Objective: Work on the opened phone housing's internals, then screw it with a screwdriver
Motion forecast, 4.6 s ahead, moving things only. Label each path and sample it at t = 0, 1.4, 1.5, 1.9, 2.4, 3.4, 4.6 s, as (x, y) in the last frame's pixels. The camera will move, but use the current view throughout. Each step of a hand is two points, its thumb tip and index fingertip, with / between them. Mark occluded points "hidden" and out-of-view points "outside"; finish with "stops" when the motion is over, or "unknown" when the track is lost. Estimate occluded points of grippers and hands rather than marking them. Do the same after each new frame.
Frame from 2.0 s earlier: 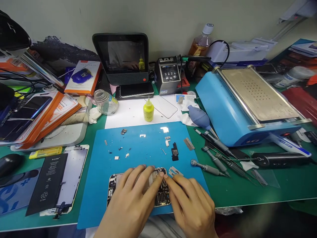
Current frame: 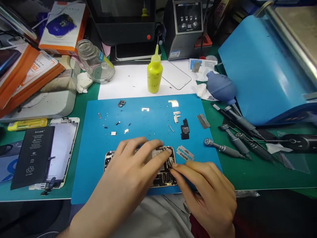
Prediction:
opened phone housing: (141, 168) (142, 167) (142, 167) (142, 167) (144, 165) (146, 163) (146, 174)
left hand: (158, 160)/(170, 150) (139, 188)/(145, 173) (140, 186)/(145, 173) (147, 183)/(147, 174) (152, 170)/(151, 170) (152, 173)/(155, 160) (155, 183)/(153, 164)

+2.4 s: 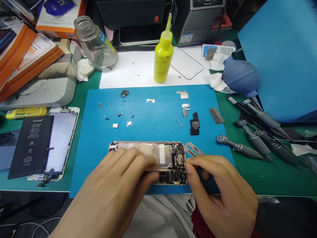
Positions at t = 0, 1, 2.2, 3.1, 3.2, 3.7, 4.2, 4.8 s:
opened phone housing: (148, 162) (151, 160) (148, 172) (145, 170) (144, 171) (144, 171) (145, 174) (138, 176)
left hand: (157, 168)/(156, 168) (158, 171)/(160, 157) (161, 183)/(159, 162) (156, 181)/(159, 160) (155, 180)/(159, 161) (158, 184)/(157, 164) (162, 178)/(156, 161) (169, 190)/(154, 162)

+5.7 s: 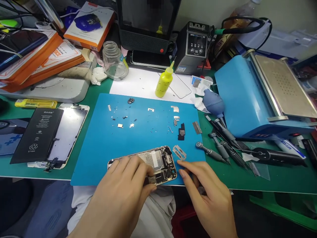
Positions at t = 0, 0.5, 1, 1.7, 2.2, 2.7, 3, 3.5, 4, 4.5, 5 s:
phone logic board: (155, 178) (158, 178) (159, 177) (141, 182) (140, 182) (141, 182) (141, 183) (146, 182) (143, 185) (145, 184) (142, 184)
left hand: (147, 177)/(149, 178) (147, 175)/(149, 178) (145, 182)/(153, 175) (131, 194)/(128, 172) (132, 191)/(132, 175) (125, 185)/(133, 180) (128, 188)/(133, 187) (134, 191)/(143, 177) (141, 188)/(142, 180) (138, 182)/(142, 182) (130, 191)/(135, 182)
right hand: (183, 168)/(177, 162) (184, 174)/(176, 169) (184, 172)/(177, 166) (172, 180)/(162, 171) (164, 174)/(158, 170) (162, 172)/(157, 172) (168, 170)/(159, 171) (184, 182)/(175, 177) (168, 180)/(163, 172) (159, 182)/(159, 174) (156, 184)/(148, 174)

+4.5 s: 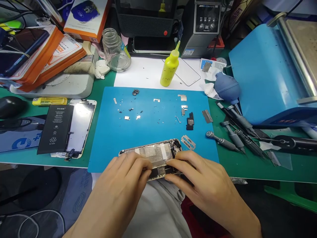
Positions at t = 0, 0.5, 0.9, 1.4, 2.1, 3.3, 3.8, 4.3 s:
phone logic board: (155, 173) (151, 173) (148, 172) (148, 172) (150, 174) (167, 171) (165, 177) (158, 156)
left hand: (147, 171)/(151, 171) (141, 179)/(145, 171) (138, 171)/(147, 166) (138, 170)/(142, 173) (137, 174)/(144, 169) (163, 177)/(167, 164) (154, 180)/(166, 171) (146, 156)/(149, 154)
right hand: (168, 171)/(168, 164) (165, 173)/(157, 163) (164, 172)/(155, 166) (164, 171)/(156, 170) (159, 168)/(162, 173) (206, 161)/(199, 159) (204, 159)/(197, 156) (193, 154)/(188, 149)

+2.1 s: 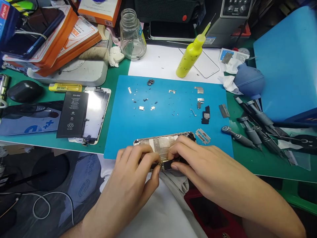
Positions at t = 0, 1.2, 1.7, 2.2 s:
opened phone housing: (164, 152) (171, 151) stops
phone logic board: (166, 165) (183, 163) (181, 169) (177, 148)
left hand: (153, 163)/(160, 160) (179, 168)/(183, 157) (170, 171)/(182, 163) (167, 146)/(168, 145)
right hand: (174, 160)/(177, 165) (224, 156)/(218, 153) (223, 154)/(217, 151) (211, 149)/(207, 143)

